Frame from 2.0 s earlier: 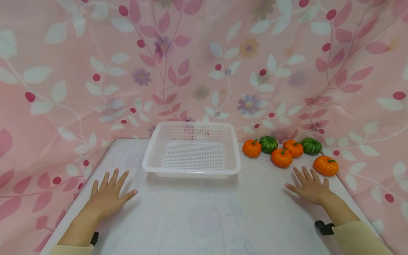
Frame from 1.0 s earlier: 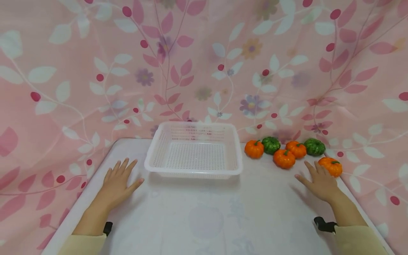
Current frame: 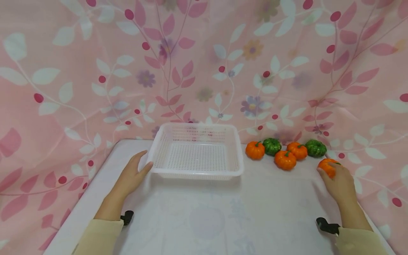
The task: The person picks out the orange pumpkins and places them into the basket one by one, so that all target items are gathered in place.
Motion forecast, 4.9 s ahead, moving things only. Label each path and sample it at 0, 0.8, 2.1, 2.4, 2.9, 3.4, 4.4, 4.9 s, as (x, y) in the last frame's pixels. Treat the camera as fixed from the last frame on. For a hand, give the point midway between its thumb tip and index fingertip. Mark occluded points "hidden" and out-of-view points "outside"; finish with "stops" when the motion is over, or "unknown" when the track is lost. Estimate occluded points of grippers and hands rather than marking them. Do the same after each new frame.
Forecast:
small orange pumpkin: (330, 167) (331, 168) (329, 168) (328, 168) (328, 165) (322, 161) (301, 147) (278, 141)
right hand: (325, 166) (337, 165) (338, 168) (338, 167) (336, 163) (332, 159) (309, 145) (284, 139)

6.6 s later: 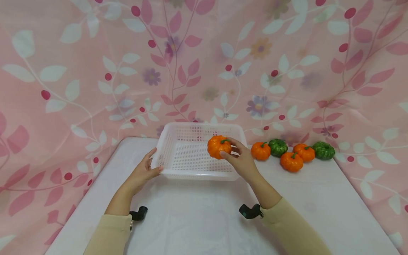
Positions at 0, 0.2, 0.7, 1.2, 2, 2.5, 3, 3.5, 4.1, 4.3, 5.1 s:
small orange pumpkin: (219, 147) (213, 148) (199, 149) (187, 150) (181, 154) (181, 160) stops
right hand: (221, 146) (215, 146) (199, 148) (186, 148) (179, 151) (180, 157) (180, 158) (181, 157) (186, 154) (189, 152) (207, 149)

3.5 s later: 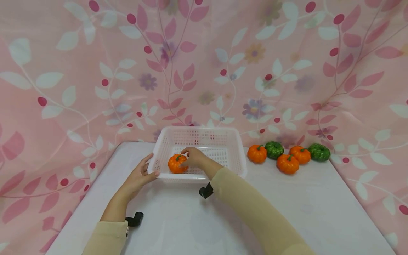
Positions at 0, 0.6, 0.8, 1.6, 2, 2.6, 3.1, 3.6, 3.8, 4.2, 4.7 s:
right hand: (178, 161) (182, 157) (185, 156) (203, 152) (217, 150) (243, 147) (270, 148) (284, 152) (288, 153) (295, 156) (296, 160)

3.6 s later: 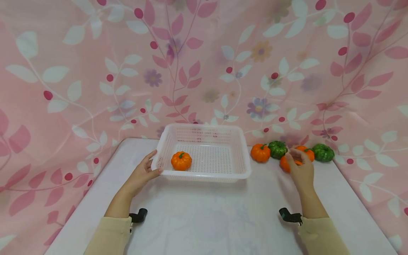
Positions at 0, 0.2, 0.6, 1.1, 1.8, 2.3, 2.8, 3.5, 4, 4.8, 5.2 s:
small orange pumpkin: (289, 164) (289, 164) (289, 164) (289, 164) (291, 164) (291, 164) (291, 164) (295, 159) (294, 155) (281, 145) (269, 141)
right hand: (288, 152) (292, 153) (299, 156) (300, 160) (298, 162) (297, 162) (297, 163) (300, 158) (300, 153) (286, 143) (274, 139)

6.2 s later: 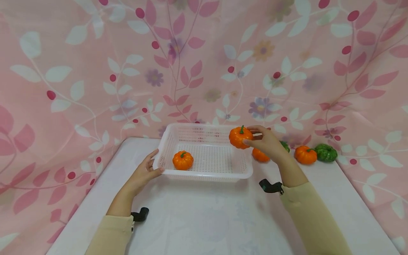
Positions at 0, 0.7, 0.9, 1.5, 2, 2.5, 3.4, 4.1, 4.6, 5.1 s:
small orange pumpkin: (241, 137) (221, 136) (218, 137) (206, 140) (202, 142) (202, 148) (199, 148) stops
right hand: (244, 135) (223, 133) (219, 134) (206, 137) (202, 140) (200, 145) (199, 146) (199, 139) (200, 135) (204, 134)

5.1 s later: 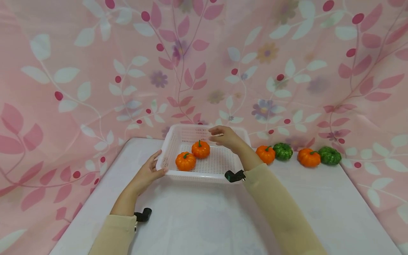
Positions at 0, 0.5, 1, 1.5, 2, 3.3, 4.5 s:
right hand: (207, 135) (218, 138) (228, 141) (243, 145) (258, 149) (272, 152) (269, 153)

